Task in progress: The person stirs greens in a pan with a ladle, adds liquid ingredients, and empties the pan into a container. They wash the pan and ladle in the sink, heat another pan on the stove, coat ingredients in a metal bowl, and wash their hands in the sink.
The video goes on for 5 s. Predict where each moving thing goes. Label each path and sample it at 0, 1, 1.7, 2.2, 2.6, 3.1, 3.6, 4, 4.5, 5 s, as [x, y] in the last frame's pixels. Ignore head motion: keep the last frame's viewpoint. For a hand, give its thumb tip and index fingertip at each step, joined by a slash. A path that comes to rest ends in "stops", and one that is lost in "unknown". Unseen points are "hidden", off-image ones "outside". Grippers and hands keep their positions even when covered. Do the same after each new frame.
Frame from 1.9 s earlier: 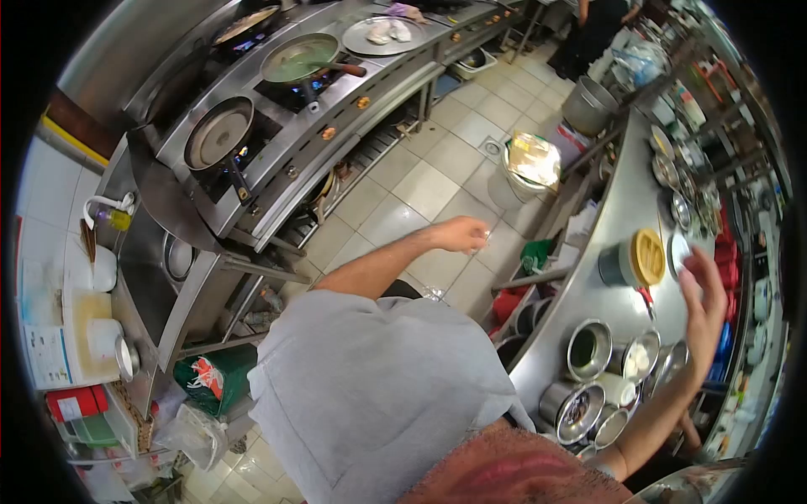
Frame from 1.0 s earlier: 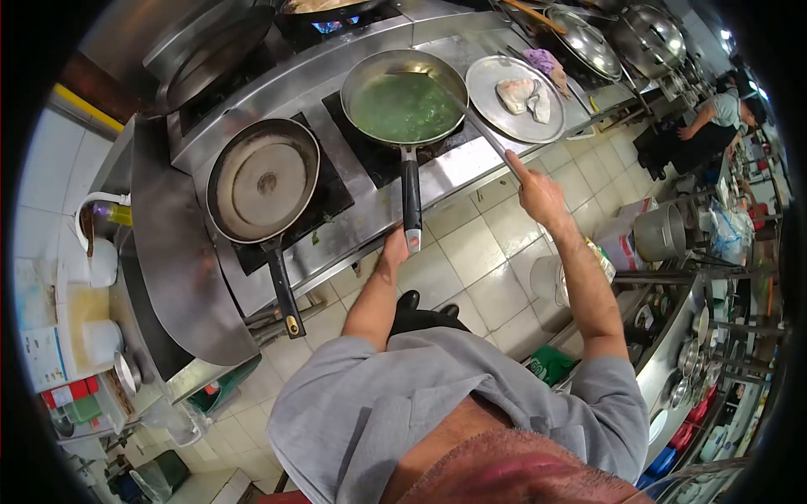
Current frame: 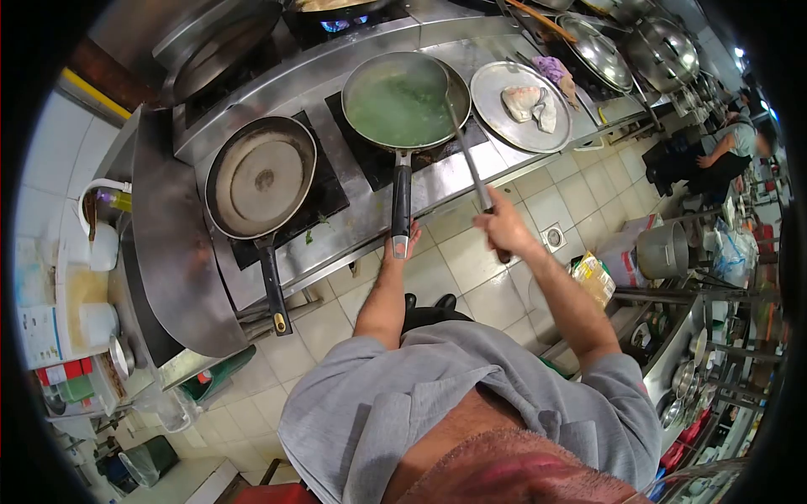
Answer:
long metal ladle with wooden handle: [465, 151] [524, 253] [529, 363] [529, 363] [492, 262] [448, 167] [458, 165] [494, 137] [504, 133] [513, 129]
translucent squeeze bottle of yellow liquid: outside outside outside outside outside [384, 185] [304, 153] [329, 127] [348, 109] [317, 92]
left hand: [396, 219]/[405, 215] [404, 218]/[413, 220] [463, 255]/[463, 260] [546, 482]/[559, 473] outside/[596, 500] [425, 226]/[376, 156] [336, 162]/[293, 136] [351, 138]/[320, 113] [362, 102]/[361, 94] [336, 83]/[335, 79]
right hand: [478, 216]/[480, 191] [484, 255]/[503, 224] outside outside outside [458, 231]/[469, 194] [461, 198]/[458, 198] [528, 188]/[513, 180] unknown

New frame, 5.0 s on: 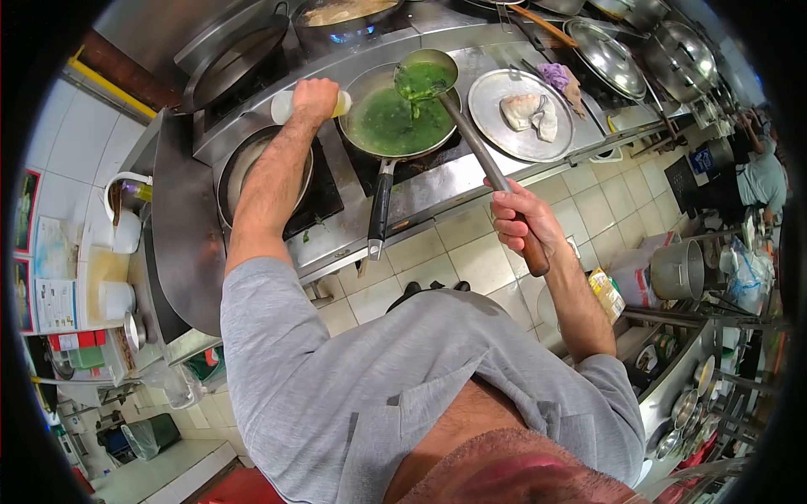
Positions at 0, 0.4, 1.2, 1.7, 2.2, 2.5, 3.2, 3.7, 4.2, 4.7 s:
long metal ladle with wooden handle: [473, 139] [473, 141] [465, 163] [447, 134] [445, 156] stops
translucent squeeze bottle of yellow liquid: [310, 106] [332, 117] [322, 123] [320, 112] [482, 245] [564, 412] outside outside hidden hidden
left hand: [326, 98]/[326, 94] [344, 114]/[347, 112] [322, 131]/[315, 119] [341, 106]/[317, 95] [497, 259]/[489, 216] [518, 379]/[552, 341] [463, 355]/[461, 338] [459, 346]/[453, 325] [425, 252]/[414, 248] [409, 217]/[408, 217]
right hand: [500, 190]/[487, 181] [501, 195]/[494, 187] [484, 217]/[483, 208] [486, 200]/[476, 164] [456, 256]/[529, 200] [542, 390]/[600, 394] outside outside outside [619, 395]/[629, 394]

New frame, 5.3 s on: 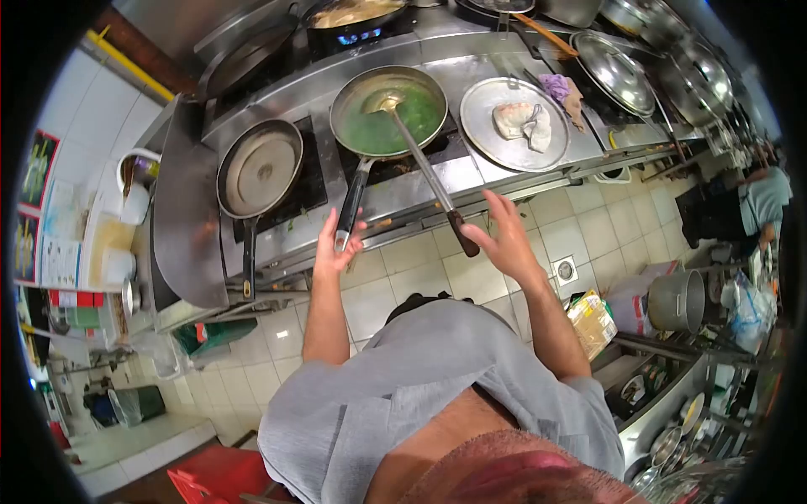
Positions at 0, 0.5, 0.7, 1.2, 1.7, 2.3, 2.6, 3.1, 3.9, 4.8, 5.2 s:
long metal ladle with wooden handle: [420, 159] [432, 139] [442, 130] [445, 139] [429, 138] [422, 140] [424, 150] stops
round mesh skimmer with metal handle: [504, 5] [504, 5] [504, 5] [504, 5] [504, 5] [504, 5] [504, 5] [504, 5] [228, 90] [158, 343] [156, 331]
left hand: [338, 208]/[360, 210] [355, 212]/[378, 214] [354, 230]/[372, 232] [357, 308]/[357, 315] [362, 285]/[362, 290] [358, 288]/[356, 296] [357, 284]/[354, 293] [361, 324]/[362, 328] [337, 379]/[345, 384] [353, 450]/[357, 451] [289, 450]/[295, 449]
right hand: [469, 227]/[488, 187] [473, 211]/[470, 177] [467, 212]/[475, 176] [460, 222]/[471, 191] [451, 218]/[460, 187] [458, 212]/[456, 181] [459, 174]/[474, 155] [515, 15]/[513, 33] [326, 205]/[310, 197] [185, 346]/[175, 343] [179, 343]/[171, 336]

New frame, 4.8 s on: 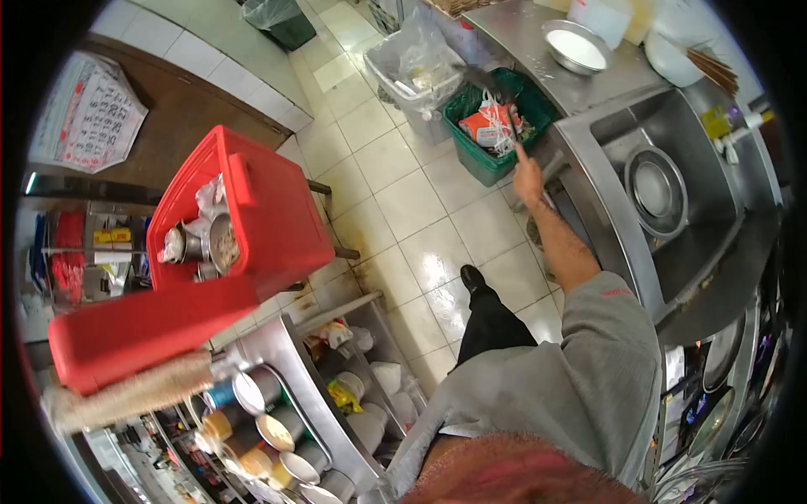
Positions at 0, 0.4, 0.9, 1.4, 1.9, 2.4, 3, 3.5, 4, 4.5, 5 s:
round mesh skimmer with metal handle: [489, 86] [489, 68] hidden hidden hidden hidden hidden hidden hidden hidden hidden
left hand: [431, 420]/[428, 421] [395, 350]/[396, 351] [430, 314]/[428, 312] [494, 371]/[488, 370] [568, 413]/[559, 404] [559, 408]/[550, 403] [554, 409]/[546, 403] [565, 417]/[556, 411] [566, 416]/[557, 407] stops
right hand: [521, 165]/[518, 140] [503, 131]/[505, 111] [704, 407]/[728, 387] unknown

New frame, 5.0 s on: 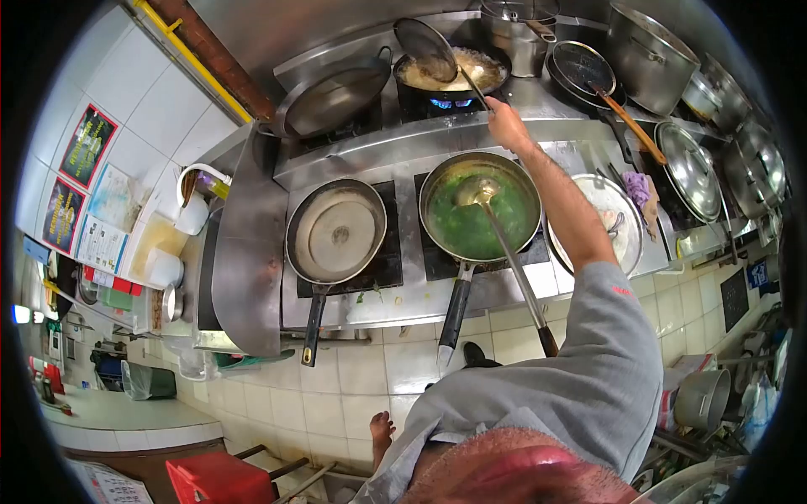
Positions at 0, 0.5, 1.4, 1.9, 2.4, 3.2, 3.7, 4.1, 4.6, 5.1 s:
long metal ladle with wooden handle: [511, 256] [511, 256] [511, 256] [511, 256] [511, 256] [532, 269] [534, 272] [483, 284] [515, 269] [509, 261]
round mesh skimmer with metal handle: [426, 50] [450, 51] [498, 66] [595, 93] [589, 118] stops
left hand: [387, 409]/[384, 410] [390, 410]/[387, 411] [395, 402]/[391, 403] [392, 398]/[389, 398] [407, 357]/[408, 357] [466, 320]/[468, 319] [471, 319]/[474, 315] stops
right hand: [492, 112]/[487, 93] [516, 124]/[512, 104] [538, 132]/[531, 126] [608, 126]/[605, 123] [544, 256]/[559, 217] [531, 303]/[539, 273] [531, 315]/[543, 290] [485, 319]/[485, 308] [508, 326]/[522, 297] [503, 308]/[518, 280]

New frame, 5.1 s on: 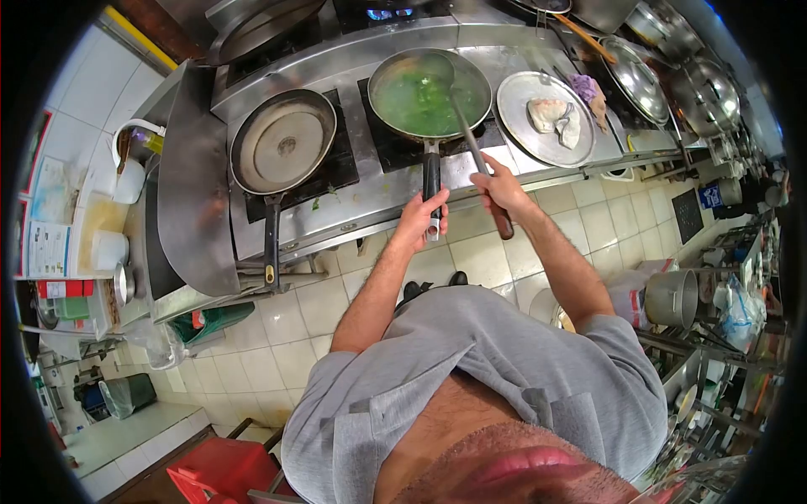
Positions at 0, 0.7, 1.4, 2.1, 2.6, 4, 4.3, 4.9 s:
long metal ladle with wooden handle: [469, 136] [490, 126] [463, 152] [462, 126] [504, 113] [493, 121] [495, 120] [491, 128]
left hand: [445, 187]/[444, 188] [444, 189]/[446, 188] [445, 191]/[447, 188] [445, 193]/[447, 188] [446, 193]/[447, 187] [399, 231]/[409, 232] [407, 233]/[413, 230] [419, 236]/[422, 230]
right hand: [473, 175]/[481, 152] [507, 180]/[511, 151] [492, 171]/[476, 175] [507, 177]/[489, 142] [534, 160]/[533, 126] [515, 186]/[520, 161] [520, 185]/[526, 156] [513, 185]/[517, 162]

